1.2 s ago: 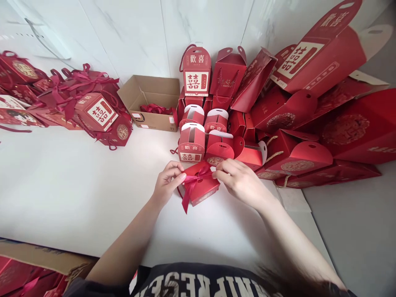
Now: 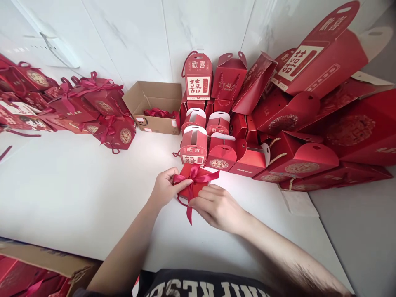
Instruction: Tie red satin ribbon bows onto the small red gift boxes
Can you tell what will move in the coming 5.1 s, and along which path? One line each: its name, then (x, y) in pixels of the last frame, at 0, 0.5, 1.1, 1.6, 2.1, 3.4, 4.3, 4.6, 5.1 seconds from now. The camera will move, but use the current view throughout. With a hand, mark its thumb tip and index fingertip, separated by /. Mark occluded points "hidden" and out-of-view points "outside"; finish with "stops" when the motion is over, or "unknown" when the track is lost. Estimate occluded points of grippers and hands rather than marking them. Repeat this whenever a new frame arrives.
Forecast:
small red gift box: (194, 182) (197, 184) (205, 188) (202, 186) (202, 181) stops
red satin ribbon: (193, 179) (197, 183) (204, 185) (201, 183) (201, 177) (191, 178) (195, 174) (196, 175) (198, 173)
left hand: (192, 180)/(173, 183) (194, 184)/(176, 185) (194, 191)/(190, 184) (199, 187)/(182, 179) (197, 178)/(178, 176) (149, 124)/(154, 128) (189, 176)/(184, 174) (193, 176)/(181, 183) (195, 170)/(184, 180)
right hand: (195, 205)/(192, 208) (202, 215)/(198, 219) (215, 166)/(210, 169) (211, 180)/(216, 187) (212, 171)/(218, 181) (213, 179)/(211, 185) (218, 177)/(213, 180) (209, 173)/(211, 178) (215, 175)/(208, 181)

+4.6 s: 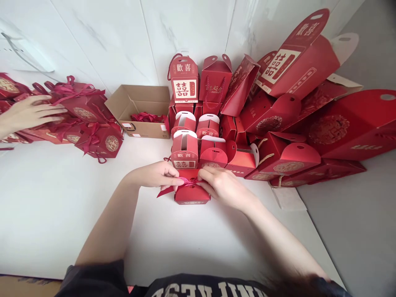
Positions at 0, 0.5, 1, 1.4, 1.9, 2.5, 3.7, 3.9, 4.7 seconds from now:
small red gift box: (192, 188) (192, 187) (194, 185) (194, 185) (194, 186) (194, 183) (194, 178) (195, 179) (192, 181)
red satin ribbon: (187, 182) (190, 180) (196, 179) (194, 180) (194, 180) (188, 179) (193, 174) (194, 175) (197, 174)
left hand: (185, 184)/(173, 192) (187, 177)/(177, 188) (191, 180)/(179, 188) (190, 182)/(177, 187) (188, 183)/(175, 186) (189, 173)/(179, 186) (191, 174)/(174, 177) stops
right hand: (201, 180)/(203, 185) (207, 181)/(200, 188) (217, 190)/(212, 185) (202, 174)/(209, 179) (203, 178)/(215, 185) (208, 178)/(209, 179) (186, 198)/(179, 195) (179, 205)/(182, 201) (196, 185)/(205, 185)

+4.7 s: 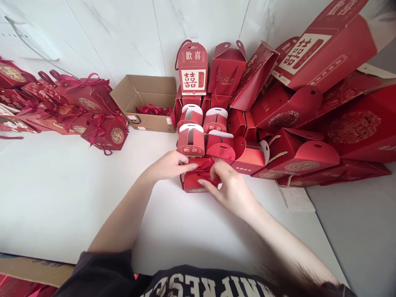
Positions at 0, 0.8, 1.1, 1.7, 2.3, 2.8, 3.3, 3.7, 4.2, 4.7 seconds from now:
small red gift box: (198, 176) (197, 177) (197, 177) (196, 177) (200, 184) (201, 185) (201, 185) (201, 181) stops
red satin ribbon: (203, 169) (202, 172) (204, 174) (203, 171) (197, 180) (198, 182) (198, 181) (199, 176) stops
left hand: (197, 166)/(178, 170) (199, 169)/(178, 168) (199, 172)/(179, 170) (198, 171)/(178, 169) (198, 190)/(184, 178) (195, 195)/(183, 179) (196, 193)/(182, 180) (196, 170)/(181, 176) (194, 171)/(181, 176) (194, 169)/(179, 173)
right hand: (202, 180)/(212, 181) (209, 182)/(208, 182) (201, 180)/(206, 181) (197, 186)/(198, 194) (215, 174)/(212, 178) (211, 180)/(214, 187) (212, 178)/(216, 186) (214, 172)/(222, 181) (214, 174)/(230, 182) (216, 171)/(230, 179)

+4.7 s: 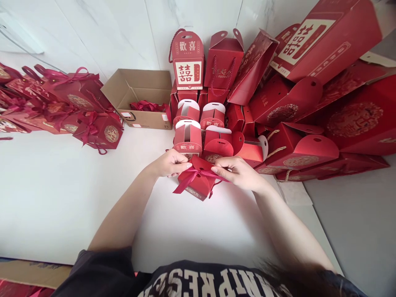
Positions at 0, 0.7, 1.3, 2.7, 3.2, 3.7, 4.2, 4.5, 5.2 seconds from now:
left hand: (191, 166)/(176, 171) (192, 168)/(179, 177) (193, 167)/(179, 175) (193, 172)/(178, 170) (193, 166)/(179, 170) (191, 174)/(179, 172) (191, 173)/(179, 177) (190, 176)/(173, 173) (191, 176)/(178, 180)
right hand: (213, 168)/(228, 176) (213, 176)/(219, 171) (204, 176)/(213, 179) (204, 173)/(204, 176) (209, 174)/(206, 181) (238, 171)/(230, 177) (223, 163)/(232, 170) (222, 164)/(229, 174) (223, 162)/(221, 169)

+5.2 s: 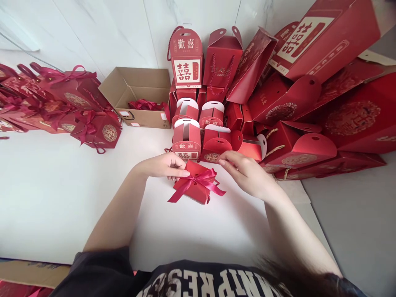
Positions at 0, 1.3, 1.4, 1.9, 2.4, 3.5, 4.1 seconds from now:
red satin ribbon: (196, 179) (191, 181) (190, 180) (188, 178) (188, 178) (199, 176) (197, 181)
left hand: (190, 176)/(176, 179) (190, 176)/(177, 180) (191, 174)/(179, 180) (191, 169)/(178, 174) (191, 167)/(178, 173) (198, 178)/(195, 174) (184, 184)/(178, 194)
right hand: (221, 161)/(220, 168) (206, 178)/(203, 179) (201, 183)/(198, 182) (200, 180)/(198, 180) (201, 179)/(199, 181) (209, 171)/(213, 178) (207, 178)/(217, 190)

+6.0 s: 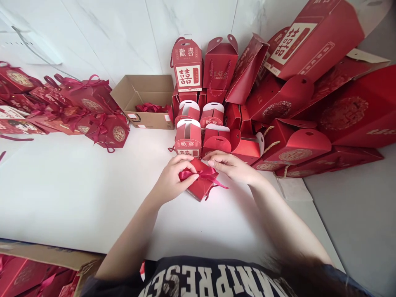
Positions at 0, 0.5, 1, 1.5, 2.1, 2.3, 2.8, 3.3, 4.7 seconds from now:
small red gift box: (199, 179) (199, 181) (198, 181) (194, 180) (188, 175) stops
red satin ribbon: (200, 175) (200, 177) (197, 178) (188, 178) (188, 173) (188, 173) (190, 171) (187, 175) (187, 174)
left hand: (197, 174)/(197, 176) (197, 178)/(197, 179) (186, 175)/(188, 174) (183, 172)/(179, 179) (178, 168)/(173, 178) (179, 168)/(171, 179) (183, 169)/(168, 178) (186, 173)/(168, 177) (170, 179)/(172, 162)
right hand: (209, 163)/(212, 172) (206, 168)/(211, 173) (212, 158)/(212, 160) (196, 190)/(199, 186) (197, 189)/(193, 189) (197, 189)/(194, 190) (184, 194)/(183, 198) (196, 196)/(197, 187) (225, 170)/(226, 176)

